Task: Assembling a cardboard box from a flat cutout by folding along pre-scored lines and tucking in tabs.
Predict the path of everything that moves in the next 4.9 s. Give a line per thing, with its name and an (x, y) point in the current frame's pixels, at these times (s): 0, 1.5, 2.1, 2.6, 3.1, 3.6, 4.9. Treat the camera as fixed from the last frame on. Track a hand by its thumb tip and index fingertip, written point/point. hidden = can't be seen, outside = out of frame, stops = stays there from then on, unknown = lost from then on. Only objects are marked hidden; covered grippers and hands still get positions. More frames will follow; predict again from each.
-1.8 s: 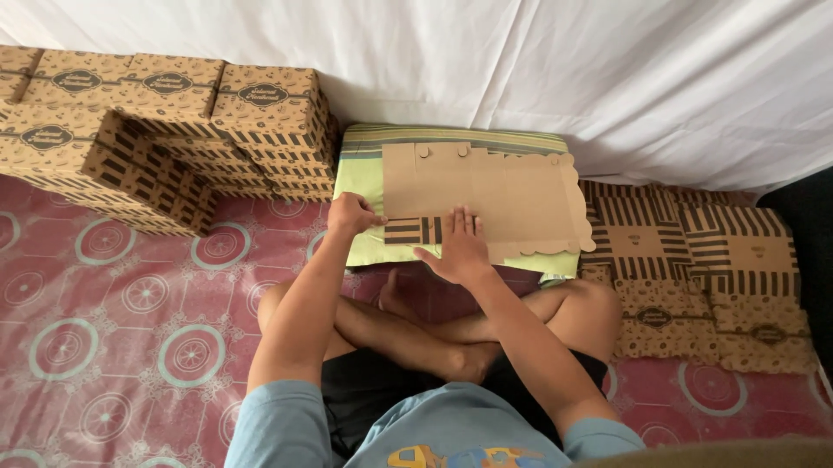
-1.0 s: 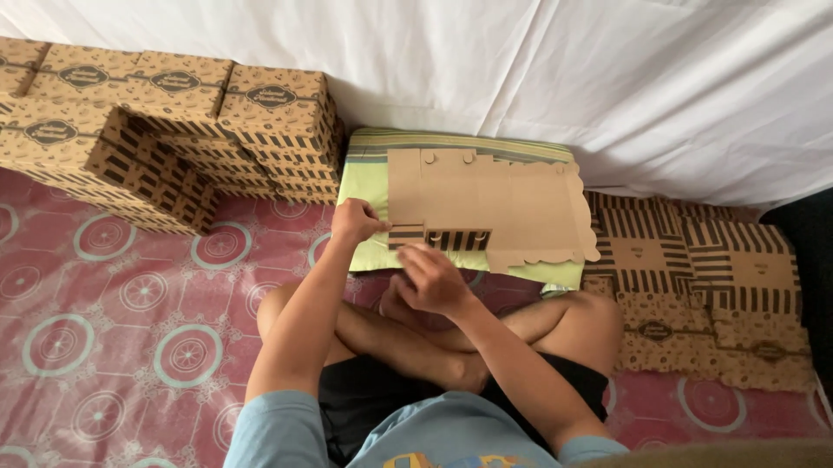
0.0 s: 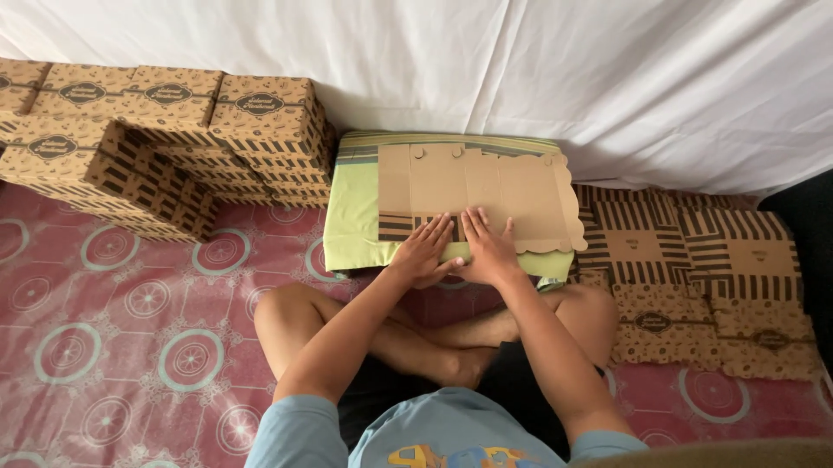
left hand: (462, 265)/(450, 223) (422, 244)/(402, 217) (482, 268)/(464, 223) (457, 292)/(457, 248) (411, 239)/(399, 222) (418, 239)/(403, 219) (391, 237)/(396, 220)
right hand: (460, 269)/(463, 214) (441, 271)/(462, 217) (467, 272)/(461, 218) (453, 272)/(461, 214) (428, 240)/(462, 216) (415, 238)/(460, 220) (467, 242)/(472, 217)

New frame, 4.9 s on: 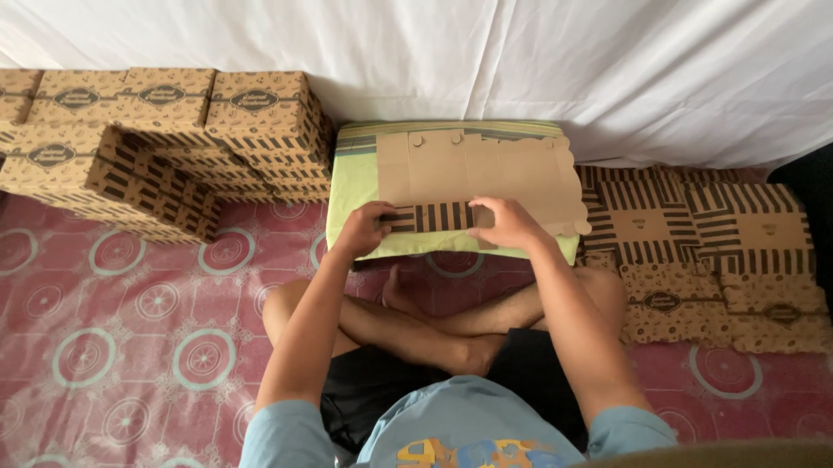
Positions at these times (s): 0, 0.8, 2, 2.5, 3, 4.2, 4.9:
flat brown cardboard box cutout: (479, 183) (463, 196) (455, 194) (455, 193) (453, 192) stops
left hand: (392, 231)/(396, 213) (379, 222)/(376, 205) (448, 227)/(427, 203) (445, 227)/(425, 203) (445, 226)/(425, 203) (447, 222)/(428, 201) (473, 235)/(458, 199)
right hand: (468, 233)/(473, 207) (455, 230)/(468, 214) (465, 236)/(490, 218) (470, 245)/(488, 216) (459, 234)/(488, 219) (482, 239)/(500, 220) (517, 223)/(518, 223)

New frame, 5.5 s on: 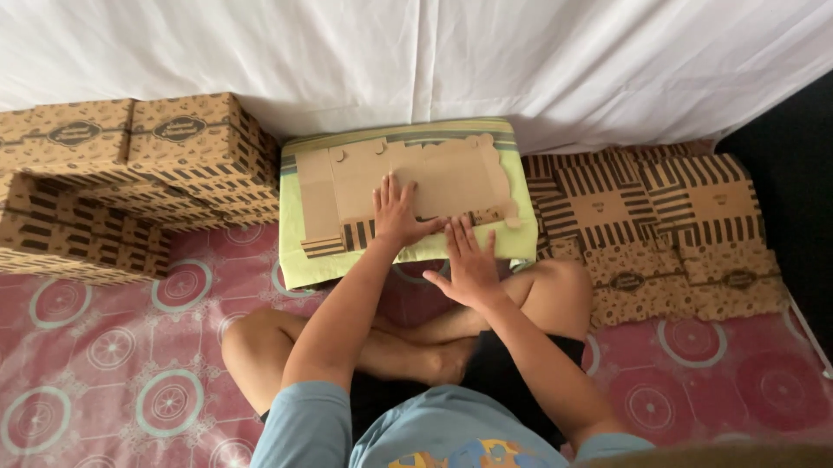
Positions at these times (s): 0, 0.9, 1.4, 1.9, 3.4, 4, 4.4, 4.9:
left hand: (443, 227)/(413, 185) (440, 227)/(411, 185) (441, 228)/(412, 186) (442, 227)/(410, 186) (436, 225)/(405, 188) (437, 224)/(406, 187) (432, 215)/(414, 191) (319, 259)/(292, 246)
right hand: (424, 270)/(447, 227) (455, 265)/(480, 224) (471, 261)/(502, 220) (421, 266)/(446, 223) (434, 263)/(460, 221) (452, 239)/(484, 214) (466, 243)/(490, 207) (491, 292)/(504, 266)

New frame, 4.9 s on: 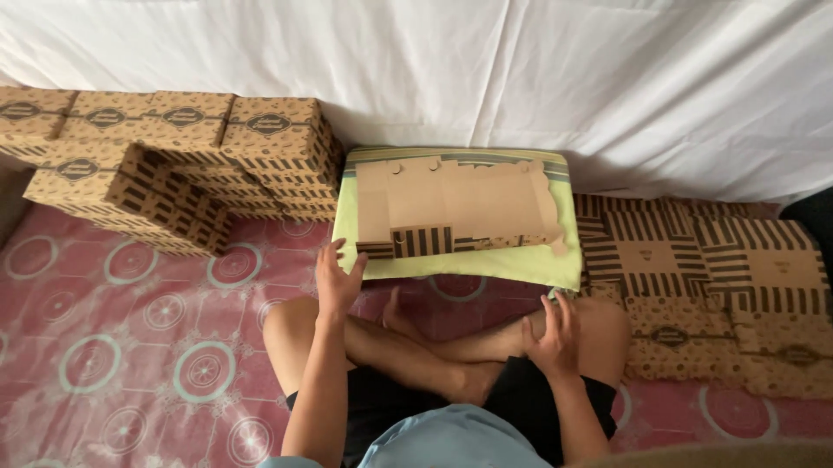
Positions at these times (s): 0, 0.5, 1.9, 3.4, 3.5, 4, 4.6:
flat brown cardboard box cutout: (458, 205) (474, 218) (451, 258) (426, 236) (419, 247) stops
left hand: (366, 257)/(343, 241) (449, 317)/(445, 310) (413, 312)/(411, 305) (429, 274)/(430, 272) (434, 275)/(431, 276) (437, 258)/(422, 244) (427, 254)/(412, 236)
right hand: (523, 319)/(541, 295) (521, 309)/(532, 298) (505, 315)/(503, 311) (515, 282)/(517, 276) (520, 267)/(525, 265) (491, 258)/(497, 251) (452, 274)/(486, 241)

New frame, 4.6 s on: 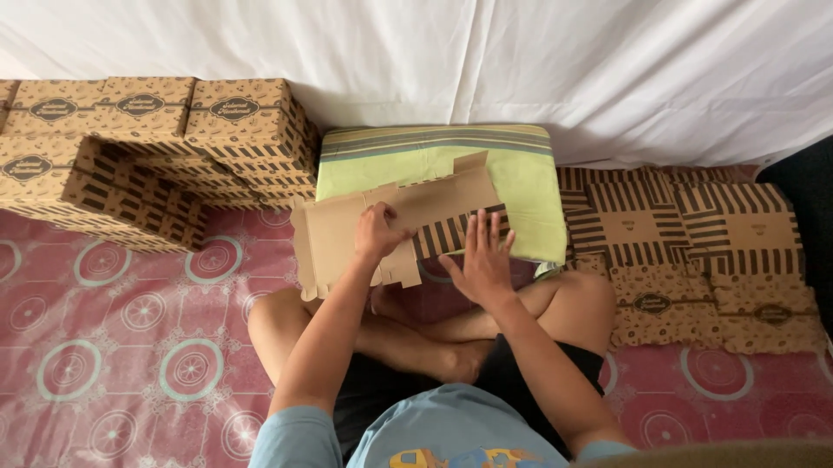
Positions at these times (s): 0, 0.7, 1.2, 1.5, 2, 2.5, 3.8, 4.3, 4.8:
right hand: (437, 255)/(471, 219) (421, 294)/(437, 248) (405, 304)/(424, 247) (401, 281)/(417, 231) (406, 286)/(426, 233) (412, 286)/(434, 236) (409, 250)/(436, 212) (410, 257)/(440, 222) (415, 289)/(444, 243)

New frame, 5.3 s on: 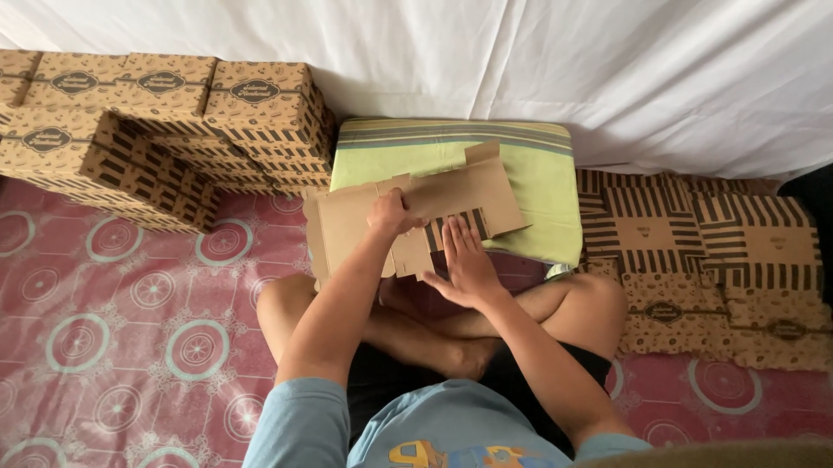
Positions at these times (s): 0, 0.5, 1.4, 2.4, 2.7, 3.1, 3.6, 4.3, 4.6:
right hand: (419, 275)/(446, 227) (404, 270)/(433, 221) (407, 275)/(428, 228) (406, 288)/(429, 239) (407, 243)/(435, 209) (419, 242)/(450, 211) (423, 242)/(461, 213) (399, 252)/(441, 209) (402, 275)/(428, 224)

